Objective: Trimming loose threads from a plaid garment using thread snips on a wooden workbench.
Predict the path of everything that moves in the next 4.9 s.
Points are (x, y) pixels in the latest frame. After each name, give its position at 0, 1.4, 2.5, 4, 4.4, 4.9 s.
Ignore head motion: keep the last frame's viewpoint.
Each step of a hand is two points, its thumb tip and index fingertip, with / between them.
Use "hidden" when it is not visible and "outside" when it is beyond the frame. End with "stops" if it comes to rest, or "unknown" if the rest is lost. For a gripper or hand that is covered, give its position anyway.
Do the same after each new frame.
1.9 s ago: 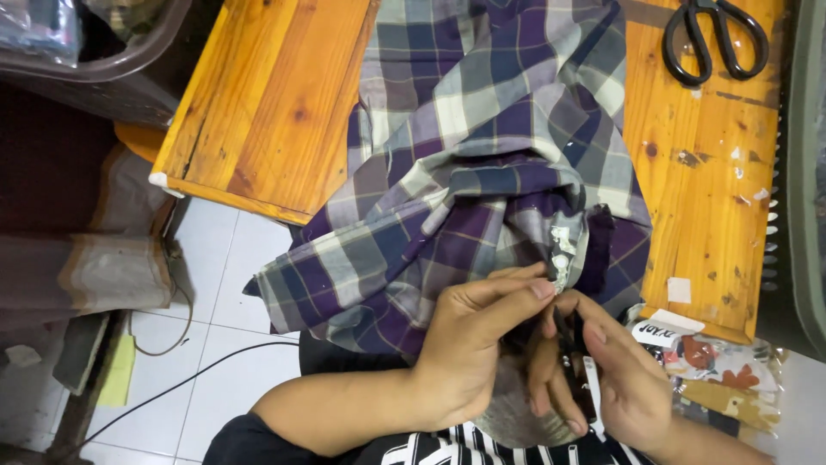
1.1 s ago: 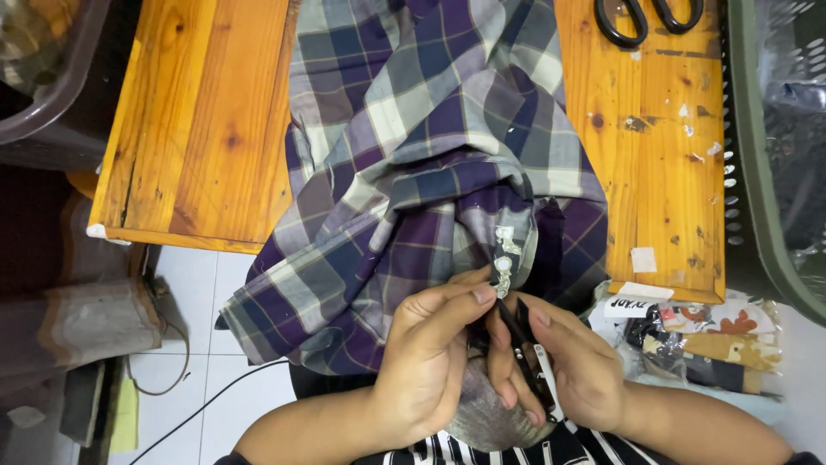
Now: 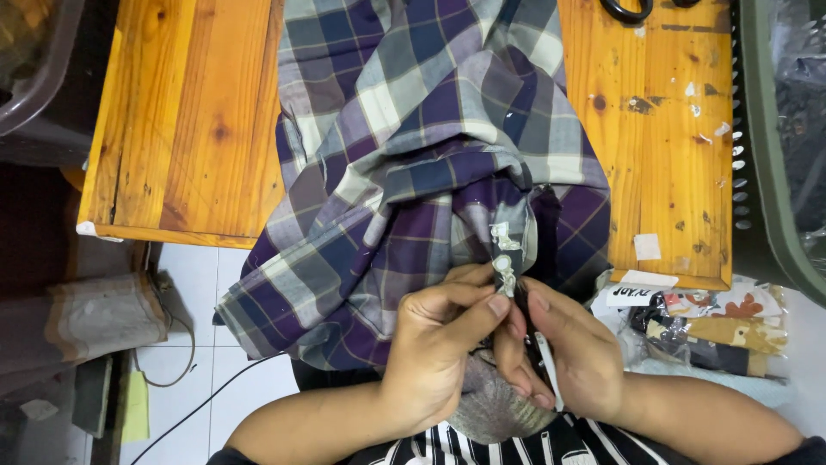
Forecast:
purple plaid garment: (426, 174) (420, 182) (405, 188) stops
black and white thread snips: (538, 351) (527, 306) (517, 293) (505, 305) (524, 299) (514, 300)
left hand: (506, 299)/(513, 322) (490, 295)/(490, 290) (483, 294)/(487, 288) (484, 290)/(487, 287) (479, 287)/(486, 281) (483, 296)/(493, 290)
right hand: (534, 297)/(521, 334) (524, 317)/(519, 268) (508, 301)/(524, 279) (502, 306)/(513, 294) (515, 305)/(536, 288) (507, 305)/(527, 294)

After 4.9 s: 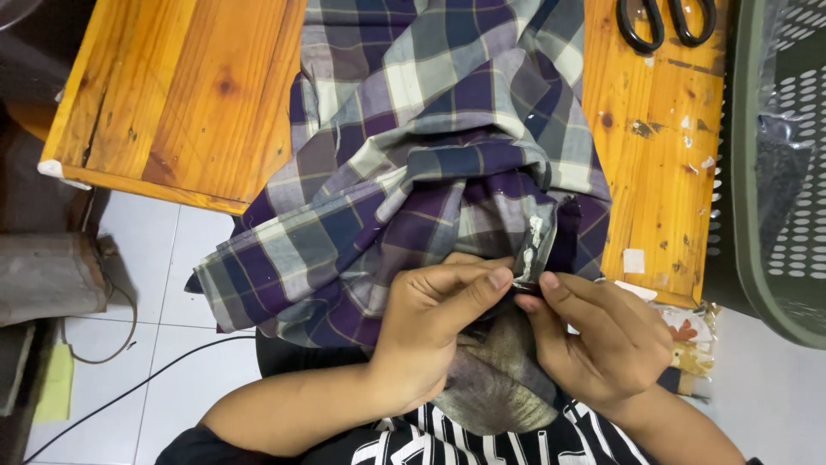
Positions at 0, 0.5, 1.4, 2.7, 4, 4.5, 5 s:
black and white thread snips: (530, 289) (539, 290) (553, 289) (538, 296) (529, 297) hidden hidden
left hand: (504, 282)/(514, 277) (519, 298)/(517, 282) (534, 290)/(525, 285) (528, 287)/(525, 280) (513, 288)/(523, 280) (536, 282)/(543, 280) (532, 281)/(539, 282)
right hand: (523, 294)/(544, 285) (534, 288)/(556, 282) (550, 288)/(569, 291) (537, 307)/(552, 286) (537, 312)/(539, 287) (544, 308)/(546, 278) (538, 300)/(539, 279)

